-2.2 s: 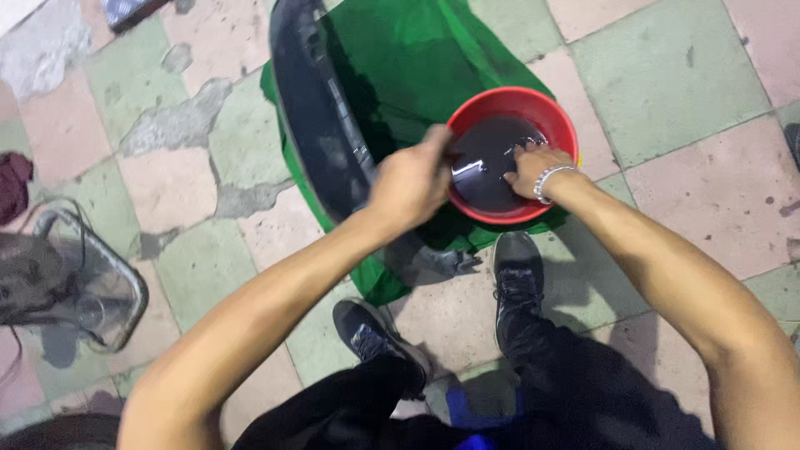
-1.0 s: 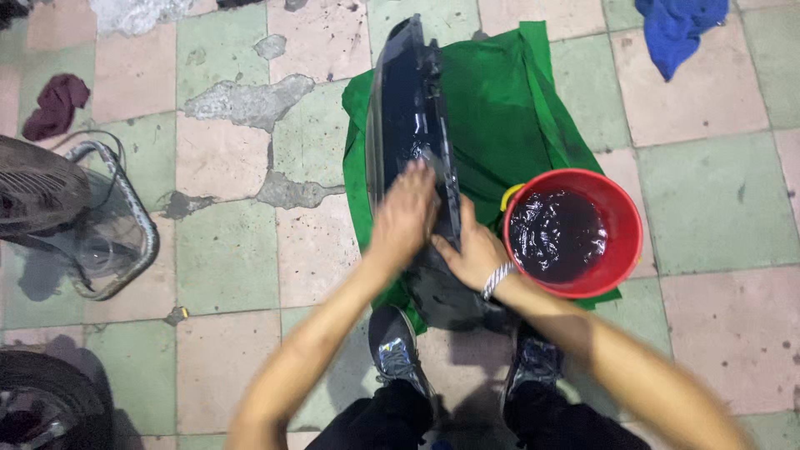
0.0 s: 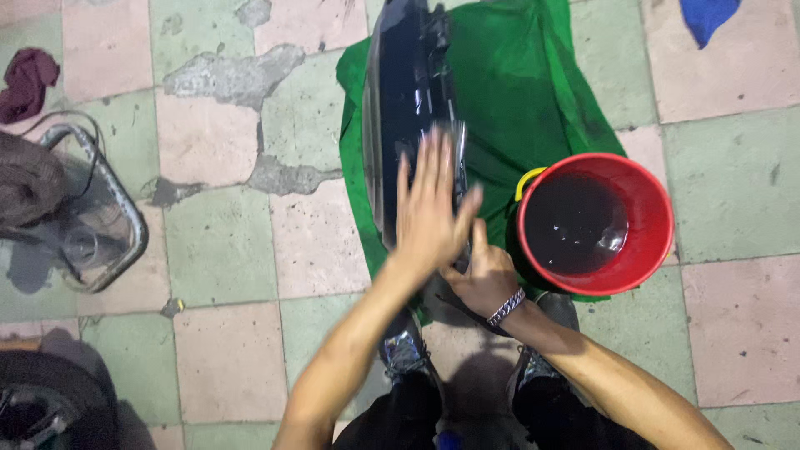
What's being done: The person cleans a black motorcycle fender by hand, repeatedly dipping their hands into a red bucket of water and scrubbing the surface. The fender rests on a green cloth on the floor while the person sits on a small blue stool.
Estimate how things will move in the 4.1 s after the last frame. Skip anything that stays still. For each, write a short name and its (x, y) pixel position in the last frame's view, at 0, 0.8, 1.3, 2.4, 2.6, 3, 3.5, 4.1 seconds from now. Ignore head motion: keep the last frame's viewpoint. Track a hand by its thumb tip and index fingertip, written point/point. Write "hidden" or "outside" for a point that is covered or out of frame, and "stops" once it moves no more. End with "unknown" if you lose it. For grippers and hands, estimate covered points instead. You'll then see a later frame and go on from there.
small gray scrubbing sheet: (448, 140) (442, 98) hidden (426, 66) (433, 69) (432, 52) (428, 77) (414, 37)
left hand: (484, 194)/(451, 139) (485, 142)/(448, 100) (486, 121)/(448, 80) (442, 71)/(422, 59) (442, 76)/(430, 66) (441, 60)/(427, 42) (438, 91)/(418, 66) (437, 53)/(398, 14)

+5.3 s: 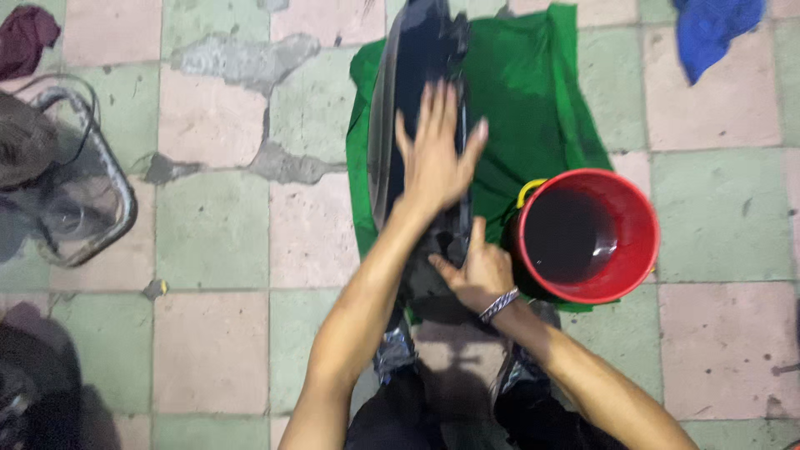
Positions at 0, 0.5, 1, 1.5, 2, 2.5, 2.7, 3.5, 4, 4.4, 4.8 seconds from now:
black motorcycle fender: (419, 150) (411, 154) (410, 155) (412, 153) (419, 187) (423, 173) (423, 173) (430, 176) (442, 165) (434, 145) (430, 163)
small blue stool: (462, 443) (462, 443) (462, 443) (462, 443) (462, 443) (462, 443) (462, 443) (440, 443) (431, 442) (426, 396) (429, 398)
left hand: (487, 130)/(452, 88) (495, 170)/(456, 128) (498, 131)/(460, 88) (492, 142)/(462, 100) (476, 168)/(457, 135) (480, 137)/(463, 109) (482, 129)/(453, 86) (487, 157)/(450, 103) (496, 143)/(458, 88) (495, 145)/(457, 89) (492, 142)/(459, 99)
right hand: (436, 258)/(473, 225) (439, 264)/(471, 242) (433, 259)/(481, 227) (438, 257)/(485, 224) (444, 278)/(482, 221) (452, 281)/(486, 249) (450, 286)/(482, 243) (466, 306)/(497, 265) (438, 396)/(448, 394) (430, 370)/(443, 368) (467, 292)/(497, 267)

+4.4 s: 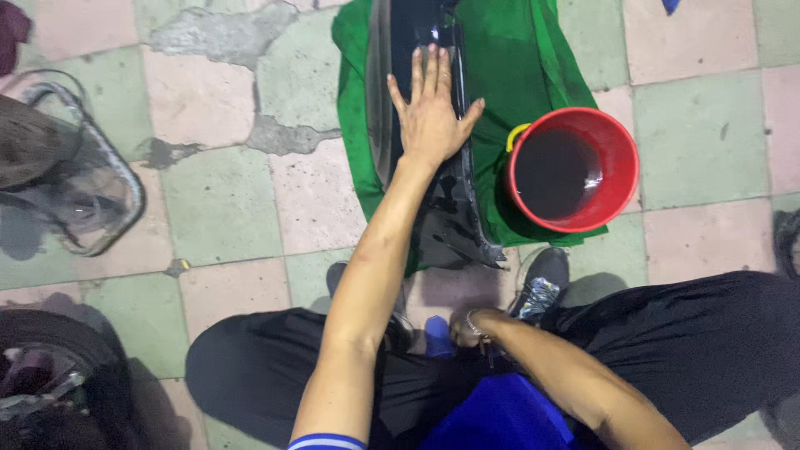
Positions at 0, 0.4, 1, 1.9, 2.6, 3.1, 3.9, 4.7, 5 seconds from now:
black motorcycle fender: (425, 106) (424, 124) (427, 114) (442, 113) (445, 109) (449, 101) (457, 99) (449, 96) (451, 92)
small gray scrubbing sheet: hidden hidden (458, 110) hidden (465, 112) (477, 147) (481, 127) (472, 87) (472, 92)
left hand: (482, 101)/(442, 49) (479, 98)/(445, 59) (484, 139)/(462, 102) (500, 192)/(474, 146) (499, 150)/(476, 105) (508, 188)/(482, 143) (514, 169)/(485, 121) (508, 123)/(480, 81) (514, 95)/(485, 54)
right hand: (441, 316)/(452, 312) (468, 239)/(493, 214) (450, 237)/(469, 221) (456, 243)/(469, 219) (458, 239)/(468, 231) (460, 242)/(463, 242) (462, 241)/(467, 241) (449, 238)/(462, 240) (447, 236)/(462, 239)

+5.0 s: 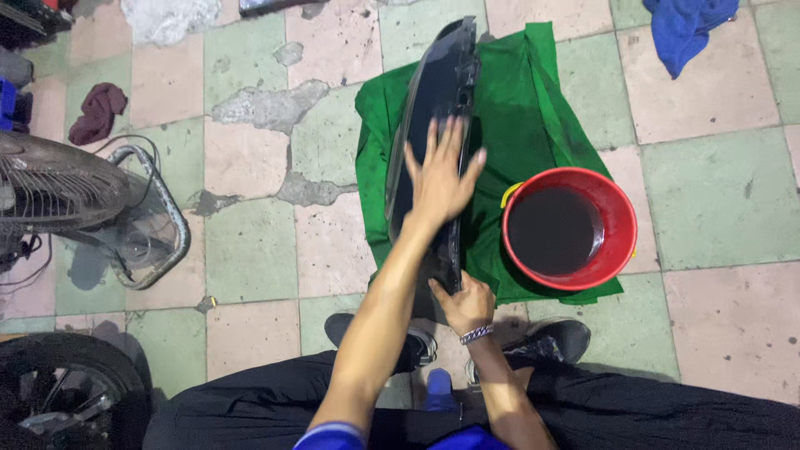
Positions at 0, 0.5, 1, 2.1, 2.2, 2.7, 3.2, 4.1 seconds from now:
small gray scrubbing sheet: (448, 152) (448, 159) (456, 134) hidden hidden hidden hidden hidden
left hand: (485, 155)/(461, 120) (483, 193)/(458, 154) (490, 165)/(463, 128) (491, 183)/(462, 143) (490, 207)/(461, 164) (491, 180)/(462, 141) (499, 154)/(469, 118) (499, 155)/(470, 117)

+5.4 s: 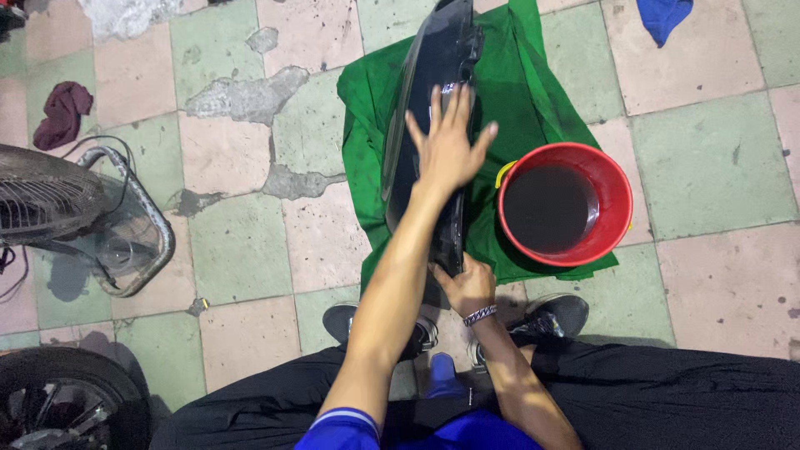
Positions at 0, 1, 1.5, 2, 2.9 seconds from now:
black motorcycle fender: (428, 135) (433, 131) (438, 127) (442, 124) (435, 143)
small gray scrubbing sheet: (454, 96) (454, 86) (449, 139) (460, 111) (450, 170)
left hand: (497, 128)/(467, 88) (495, 107)/(466, 70) (483, 176)/(453, 134) (501, 146)/(463, 104) (478, 214)/(457, 168)

